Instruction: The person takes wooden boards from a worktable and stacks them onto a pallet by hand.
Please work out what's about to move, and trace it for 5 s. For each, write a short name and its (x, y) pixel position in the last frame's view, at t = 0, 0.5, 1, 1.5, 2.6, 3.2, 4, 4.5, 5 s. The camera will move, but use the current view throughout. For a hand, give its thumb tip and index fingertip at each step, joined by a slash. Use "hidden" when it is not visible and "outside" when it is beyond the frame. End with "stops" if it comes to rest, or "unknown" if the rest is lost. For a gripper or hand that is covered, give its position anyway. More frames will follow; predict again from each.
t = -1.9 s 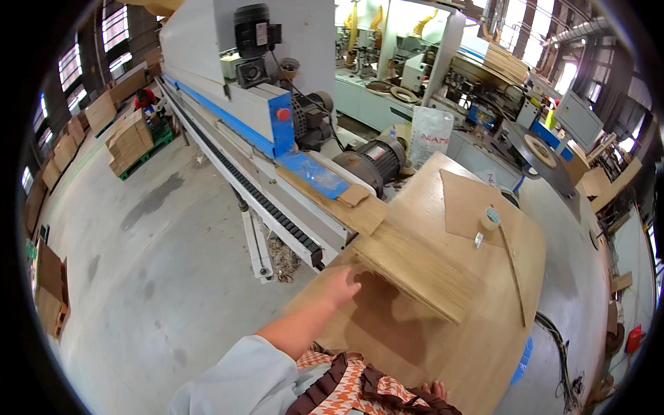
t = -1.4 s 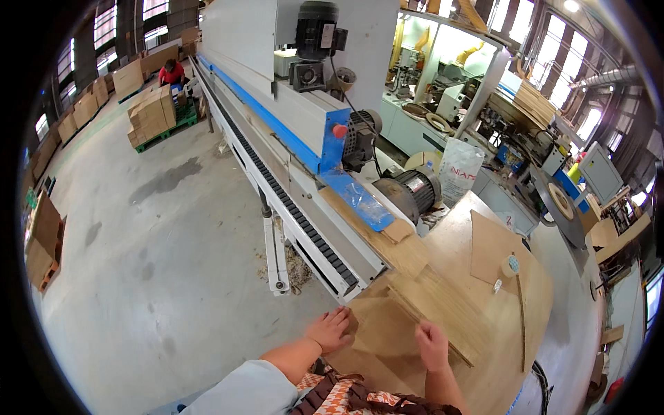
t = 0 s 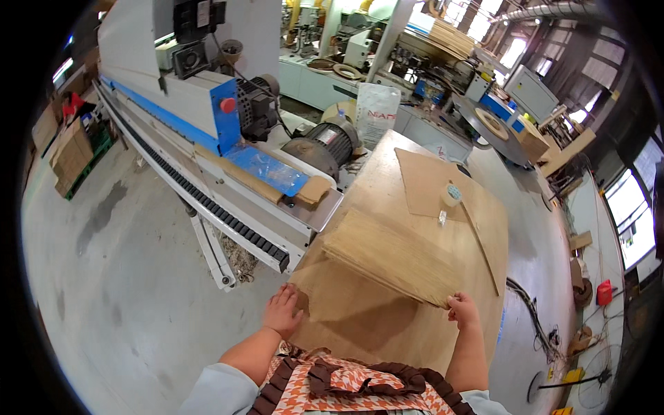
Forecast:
stack of wooden boards: (392, 256) (390, 256) (393, 259) (396, 284) (372, 309) (389, 320) (366, 314) (364, 317) (382, 320)
light wooden board: hidden (307, 201) (307, 201) (307, 201) (366, 229) (392, 329) hidden hidden hidden
light wooden board: hidden hidden hidden hidden hidden hidden (298, 201) (343, 213) (413, 286)
left hand: (300, 314)/(295, 295) (306, 310)/(300, 284) (337, 245)/(331, 237) (344, 286)/(334, 276) (332, 325)/(322, 306) (333, 303)/(317, 284) (334, 311)/(323, 281) (334, 311)/(324, 283) (299, 281)/(324, 284)
right hand: (449, 299)/(450, 297) (447, 299)/(448, 300) (446, 296)/(440, 294) (454, 317)/(446, 313) (422, 250)/(423, 246) (457, 341)/(456, 330) (350, 221)/(348, 224) (392, 232)/(393, 233) (479, 321)/(484, 304)

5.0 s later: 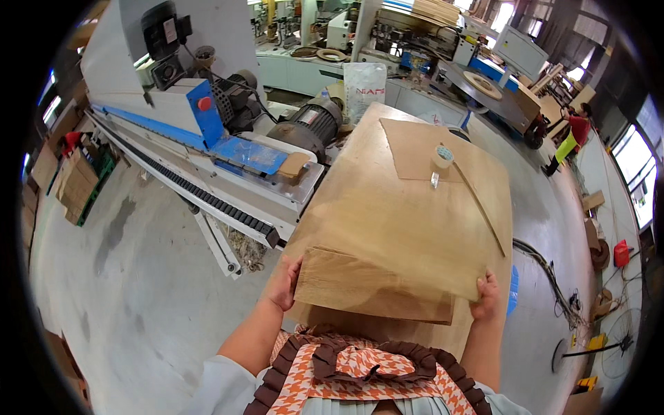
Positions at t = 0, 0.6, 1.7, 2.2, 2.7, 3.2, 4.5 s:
stack of wooden boards: (373, 287) (379, 289) (385, 294) (380, 312) (378, 320) (383, 320) (368, 335)
light wooden board: (399, 249) (381, 283) hidden hidden hidden hidden hidden
left hand: (285, 254)/(311, 256) (303, 250)/(321, 256) (306, 290)/(312, 257) (267, 287)/(289, 276) (265, 281)/(283, 276) (285, 279)/(301, 278) (287, 299)/(297, 288)
right hand: (478, 282)/(482, 264) (465, 292)/(447, 294) (468, 298)/(441, 292) (467, 315)/(442, 306) (467, 318)/(453, 304) (463, 338)/(459, 313) (455, 323)/(438, 314)

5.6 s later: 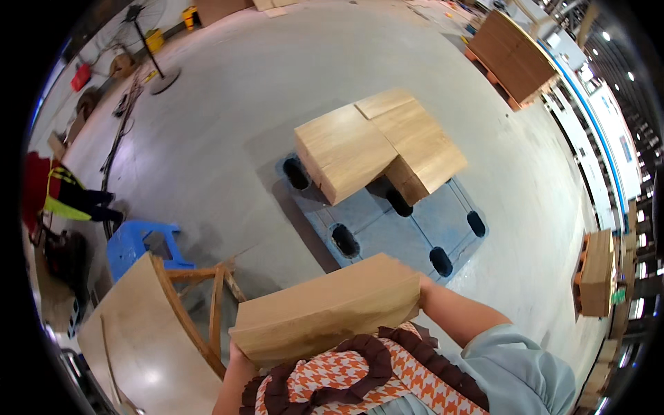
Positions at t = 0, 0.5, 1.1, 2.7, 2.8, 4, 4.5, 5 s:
stack of wooden boards: (327, 308) (326, 221) (355, 199) (369, 200) (369, 198) (373, 197) (357, 194) (357, 194)
left hand: (238, 326)/(254, 320) (252, 232)/(272, 232) (306, 219)/(316, 222) (323, 213)/(333, 215) (325, 210)/(335, 211) (319, 217)/(323, 220) (286, 275)/(284, 282) (288, 295)/(289, 296)
right hand: (386, 261)/(373, 261) (402, 207)/(393, 210) (401, 188)/(397, 194) (373, 215)/(373, 215) (373, 215)/(373, 214) (386, 199)/(380, 198) (384, 234)/(384, 241) (389, 233)/(393, 229)

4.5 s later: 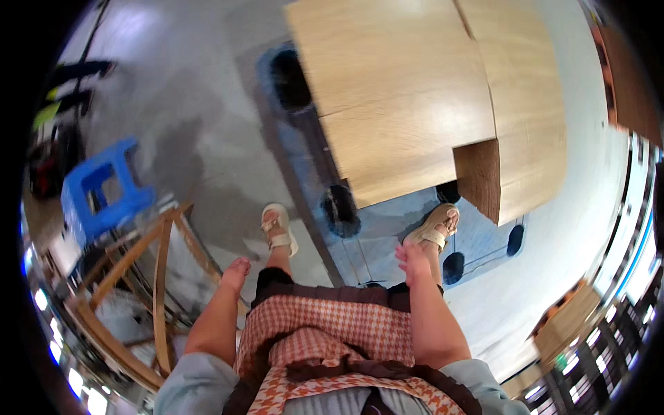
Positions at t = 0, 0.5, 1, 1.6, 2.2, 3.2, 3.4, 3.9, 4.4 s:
left hand: (248, 257)/(249, 256) (243, 301)/(246, 293) (229, 326)/(231, 312) (254, 357)/(259, 350) (244, 406)/(238, 411) (244, 407)/(239, 403) (245, 404)/(239, 401) (251, 400)/(240, 396) (252, 403)/(240, 399)
right hand: (408, 241)/(403, 244) (408, 293)/(420, 279) (182, 281)/(187, 261) (156, 330)/(158, 318) (151, 368)/(141, 362) (153, 358)/(139, 348) stops

